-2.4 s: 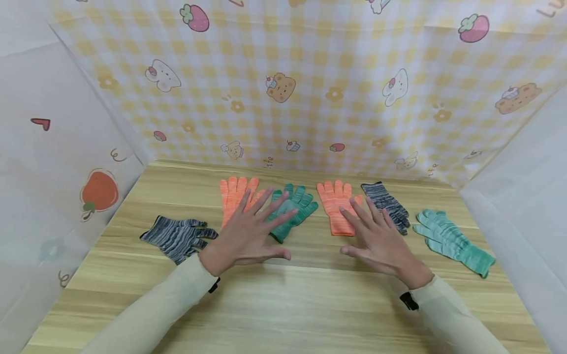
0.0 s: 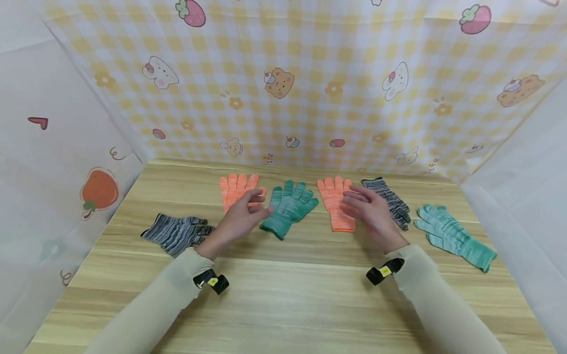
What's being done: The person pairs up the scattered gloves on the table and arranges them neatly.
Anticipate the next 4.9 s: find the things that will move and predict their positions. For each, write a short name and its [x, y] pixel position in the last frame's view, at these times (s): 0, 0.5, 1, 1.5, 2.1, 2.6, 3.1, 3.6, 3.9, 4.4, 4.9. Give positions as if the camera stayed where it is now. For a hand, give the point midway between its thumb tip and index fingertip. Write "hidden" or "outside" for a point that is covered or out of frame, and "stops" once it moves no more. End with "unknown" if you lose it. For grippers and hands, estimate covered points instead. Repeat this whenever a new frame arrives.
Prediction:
green knit glove: [289, 206] [289, 206] [289, 206] [289, 206] [289, 207] [287, 207] [287, 208] [290, 208] [293, 207] [296, 208] [303, 215]
left hand: [264, 199] [266, 205] [268, 208] [269, 211] [268, 213] [267, 214] [266, 212] [274, 211] [277, 209] [280, 212] [286, 220]
right hand: [347, 192] [326, 189] [320, 188] [311, 189] [308, 191] [306, 193] [304, 195] [305, 188] [309, 186] [312, 185] [319, 191]

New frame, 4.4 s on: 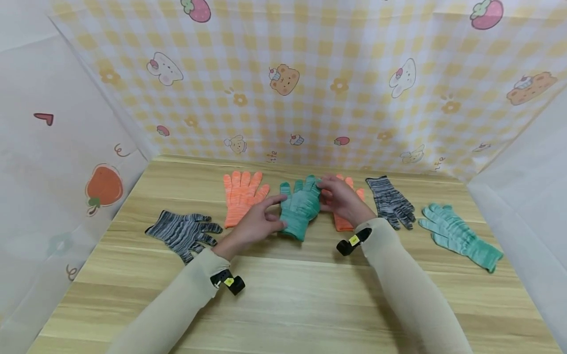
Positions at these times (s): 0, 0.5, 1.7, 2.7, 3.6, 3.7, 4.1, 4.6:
green knit glove: [300, 206] [308, 213] [320, 233] [320, 247] [318, 253] stops
left hand: [284, 210] [290, 219] [302, 238] [307, 253] [307, 259] stops
right hand: [316, 183] [323, 190] [334, 207] [331, 220] [326, 226] stops

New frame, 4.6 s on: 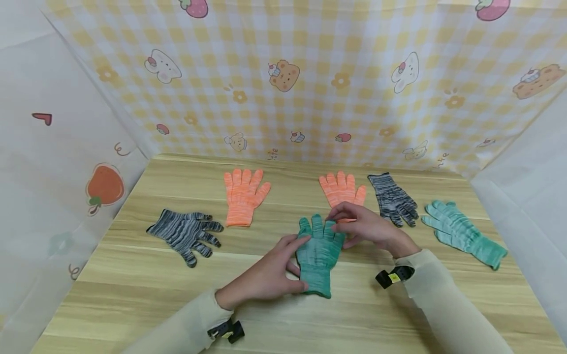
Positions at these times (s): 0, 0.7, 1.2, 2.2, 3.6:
left hand: [308, 262] [303, 262] [297, 255] [308, 236] [336, 223]
right hand: [329, 223] [332, 222] [337, 221] [364, 220] [447, 217]

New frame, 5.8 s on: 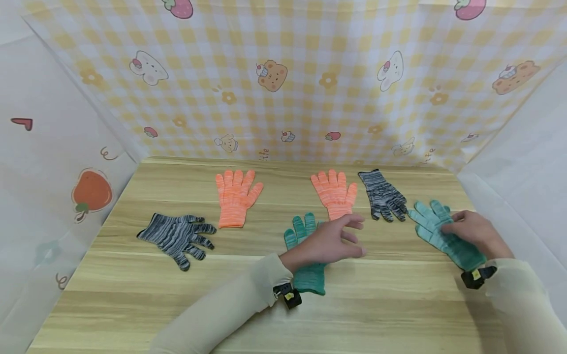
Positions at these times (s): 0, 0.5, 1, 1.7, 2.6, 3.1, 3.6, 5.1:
light green knit glove: hidden [443, 241] [435, 245] [435, 247] [421, 243] [402, 241] [386, 238] [348, 237]
left hand: [365, 236] [369, 243] [373, 251] [379, 259] [379, 259] [371, 248] [366, 247] [332, 240]

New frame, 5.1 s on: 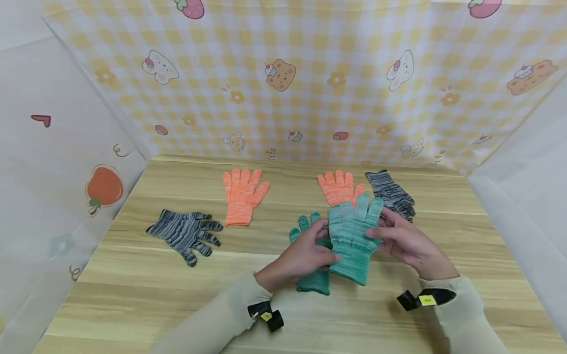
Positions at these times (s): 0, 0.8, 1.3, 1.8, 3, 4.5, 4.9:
light green knit glove: [353, 237] [338, 239] [332, 239] [322, 242] [315, 246] stops
left hand: [338, 240] [316, 238] [311, 240] [302, 242] [299, 250] stops
right hand: [363, 220] [352, 219] [347, 218] [335, 219] [324, 222] [335, 222] [338, 224]

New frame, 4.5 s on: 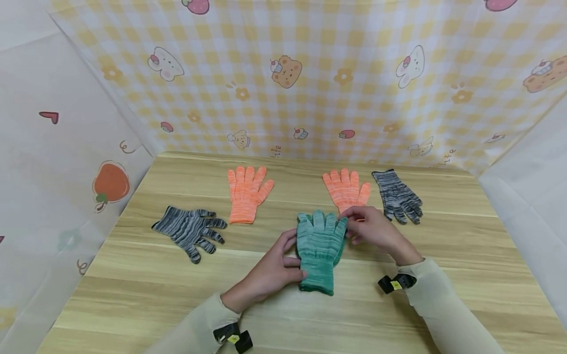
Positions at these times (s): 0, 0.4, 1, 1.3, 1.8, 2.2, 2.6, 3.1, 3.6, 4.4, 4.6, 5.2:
left hand: [302, 253] [301, 253] [299, 255] [296, 260] [290, 260] [303, 248] [313, 247] [315, 248] [315, 253] [312, 251] [311, 251] [311, 247]
right hand: [340, 222] [343, 224] [342, 227] [343, 227] [343, 224] [333, 227] [328, 233] [329, 236] [329, 238] [326, 235] [325, 234] [323, 231]

